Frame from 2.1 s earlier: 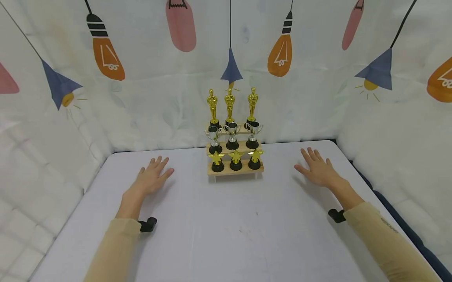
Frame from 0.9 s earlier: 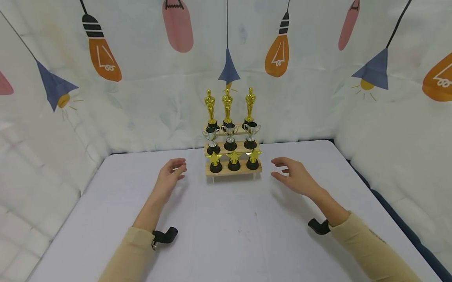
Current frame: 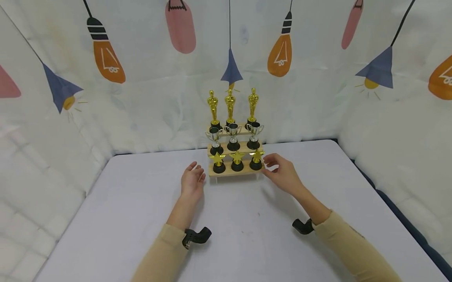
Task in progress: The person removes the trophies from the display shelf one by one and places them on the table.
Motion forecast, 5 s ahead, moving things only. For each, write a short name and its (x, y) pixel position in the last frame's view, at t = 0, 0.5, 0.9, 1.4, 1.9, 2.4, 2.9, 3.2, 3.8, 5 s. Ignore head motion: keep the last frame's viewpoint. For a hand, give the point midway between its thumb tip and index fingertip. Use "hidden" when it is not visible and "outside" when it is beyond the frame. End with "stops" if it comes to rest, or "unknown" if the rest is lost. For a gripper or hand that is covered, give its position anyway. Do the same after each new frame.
gold star trophy: (256, 160) (256, 160) (255, 160) (256, 160) (256, 159) (256, 161) (254, 161) (251, 164) (238, 178) (224, 192)
left hand: (189, 166) (200, 168) stops
right hand: (257, 165) (254, 163) (252, 162) (250, 163) (250, 163) (250, 164) (247, 164) (244, 168) (229, 181) (216, 197)

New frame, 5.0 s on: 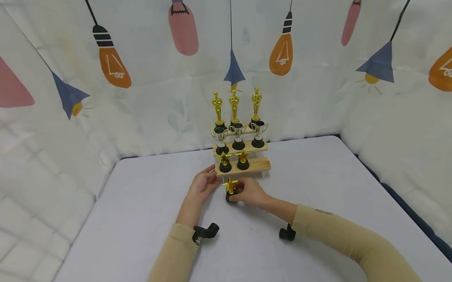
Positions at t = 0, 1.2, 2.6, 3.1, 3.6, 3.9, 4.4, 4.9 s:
right hand: (224, 196) (223, 194) (241, 160) (238, 162) (238, 164) (238, 165) (237, 165) (237, 169)

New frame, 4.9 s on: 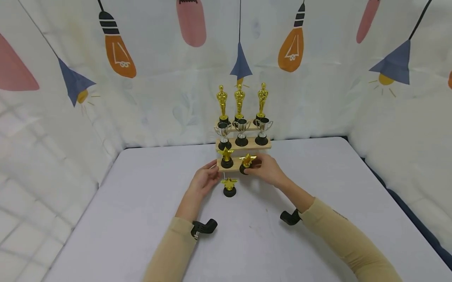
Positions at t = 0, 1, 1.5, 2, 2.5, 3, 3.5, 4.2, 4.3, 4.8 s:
gold star trophy: (246, 164) (248, 175) (248, 182) stops
right hand: (239, 166) (240, 179) (239, 183) (240, 187) (240, 187) (242, 188) (249, 181) (236, 167) (234, 166) (226, 160)

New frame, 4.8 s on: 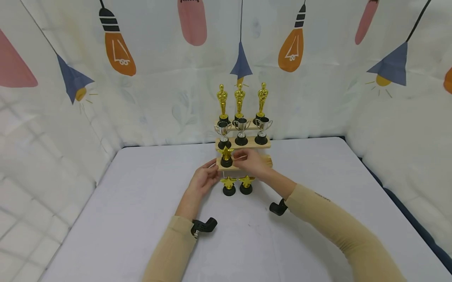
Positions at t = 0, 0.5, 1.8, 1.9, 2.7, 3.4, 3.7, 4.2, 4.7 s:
gold star trophy: (226, 157) (226, 157) (227, 159) (227, 159) (235, 156) (246, 157) (252, 160) (259, 164) (261, 168)
right hand: (226, 160) (221, 160) (220, 164) (220, 164) (229, 157) (238, 159) (245, 161) (251, 165) (254, 171)

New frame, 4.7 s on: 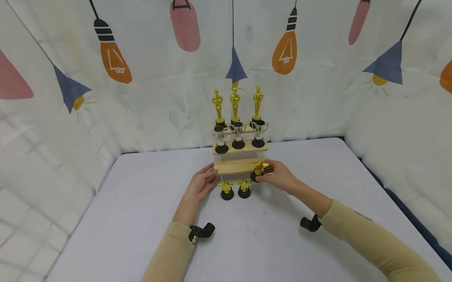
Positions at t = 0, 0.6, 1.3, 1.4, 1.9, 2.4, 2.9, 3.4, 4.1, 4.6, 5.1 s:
gold star trophy: (258, 171) (257, 175) (262, 180) (263, 180) (263, 185) stops
right hand: (251, 174) (250, 178) (255, 183) (255, 184) (256, 188) (265, 175) (266, 161) (259, 143) (254, 138) stops

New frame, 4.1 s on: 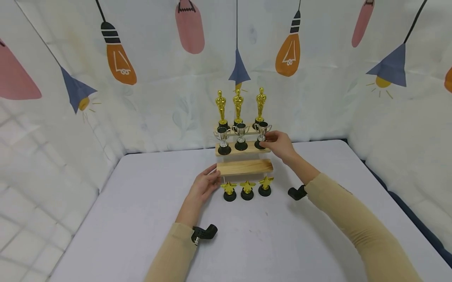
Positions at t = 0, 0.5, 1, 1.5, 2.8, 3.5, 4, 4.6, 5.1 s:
silver cup trophy: (262, 136) (262, 136) (262, 137) (262, 139) (260, 157) (255, 173) (251, 183) (243, 200) (237, 205)
right hand: (257, 139) (255, 140) (255, 141) (255, 143) (253, 164) (248, 180) (243, 190) (237, 207) (230, 211)

